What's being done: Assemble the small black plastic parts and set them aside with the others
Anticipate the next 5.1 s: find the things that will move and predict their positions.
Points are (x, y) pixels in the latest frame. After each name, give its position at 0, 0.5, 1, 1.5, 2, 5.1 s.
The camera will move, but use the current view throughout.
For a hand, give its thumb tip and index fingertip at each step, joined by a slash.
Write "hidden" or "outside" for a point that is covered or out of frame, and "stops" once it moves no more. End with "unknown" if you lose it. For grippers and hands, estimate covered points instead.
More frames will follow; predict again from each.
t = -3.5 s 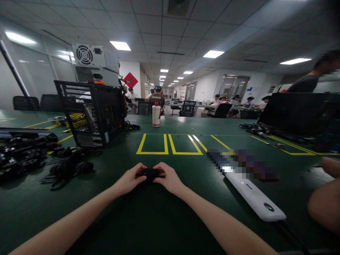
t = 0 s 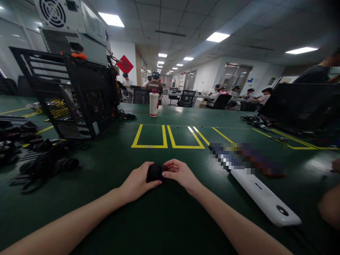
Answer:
small black plastic part: (155, 173) (154, 172) (151, 177) (41, 211) outside outside
left hand: (160, 182)/(156, 165) (159, 182)/(157, 165) (160, 182)/(154, 172) (57, 214)/(53, 198) outside (111, 154)/(107, 148)
right hand: (164, 175)/(165, 166) (163, 176)/(163, 167) (160, 178)/(160, 173) (160, 182)/(157, 176) (159, 181)/(157, 176) (157, 180)/(155, 174)

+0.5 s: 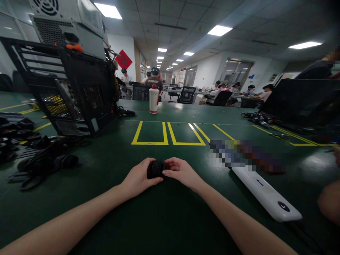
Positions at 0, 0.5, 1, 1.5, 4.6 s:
small black plastic part: (156, 169) (152, 174) (39, 209) outside outside
left hand: (161, 179)/(158, 162) (161, 179)/(155, 168) (56, 212)/(52, 196) outside (111, 151)/(107, 145)
right hand: (165, 173)/(164, 164) (161, 175)/(161, 170) (161, 179)/(158, 173) (160, 178)/(158, 173) (158, 177)/(156, 171)

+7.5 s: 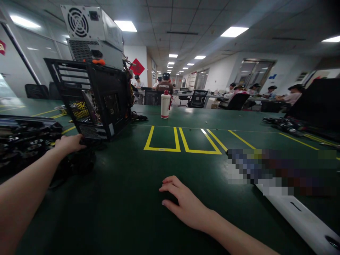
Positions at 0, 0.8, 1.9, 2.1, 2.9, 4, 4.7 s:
small black plastic part with prongs: hidden (169, 173) (169, 182) stops
left hand: (92, 143)/(85, 140) (173, 173)/(165, 168) (176, 198)/(168, 160) (176, 198)/(171, 165) (176, 197)/(172, 169) (176, 197)/(169, 164) (175, 197)/(167, 164)
right hand: (167, 204)/(161, 191) (167, 193)/(173, 169) (178, 191)/(175, 176) (179, 192)/(175, 176) (179, 193)/(177, 177) (179, 193)/(176, 175) (179, 185)/(176, 174)

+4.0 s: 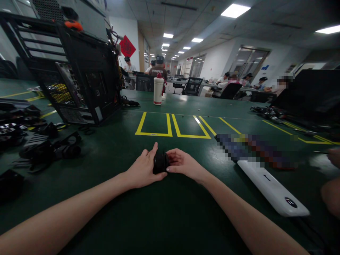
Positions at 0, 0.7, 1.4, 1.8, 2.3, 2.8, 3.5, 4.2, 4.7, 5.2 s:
small black plastic part: (10, 184) (10, 184) (10, 184) (10, 184) (10, 184) (10, 184) (10, 184) (40, 150) (52, 136) hidden
right hand: (169, 170)/(166, 155) (169, 164)/(166, 155) (168, 165)/(166, 152) (169, 166)/(166, 152) (169, 160)/(166, 156) (168, 166)/(166, 155) (164, 174)/(163, 148) (162, 174)/(163, 150) (163, 174)/(163, 149) (167, 171)/(167, 150)

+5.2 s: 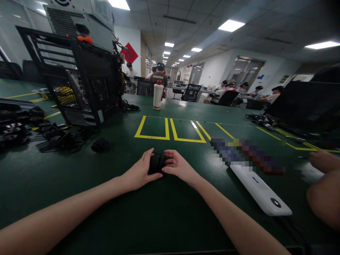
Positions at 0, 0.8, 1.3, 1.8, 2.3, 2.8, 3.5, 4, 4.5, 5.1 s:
rounded black plastic piece: (101, 145) (101, 145) (101, 145) (101, 145) (101, 145) (101, 145) (100, 144) (90, 136) hidden hidden
left hand: (160, 175)/(155, 149) (161, 173)/(158, 151) (158, 168)/(157, 159) (159, 168)/(159, 162) (158, 167)/(157, 161) (158, 168)/(157, 161) (130, 140)/(128, 143) (112, 136)/(110, 136) (157, 178)/(158, 151) (162, 175)/(159, 151)
right hand: (163, 170)/(164, 152) (164, 175)/(163, 154) (165, 176)/(163, 156) (165, 177)/(164, 155) (168, 167)/(166, 160) (168, 170)/(168, 159) (165, 173)/(164, 156) stops

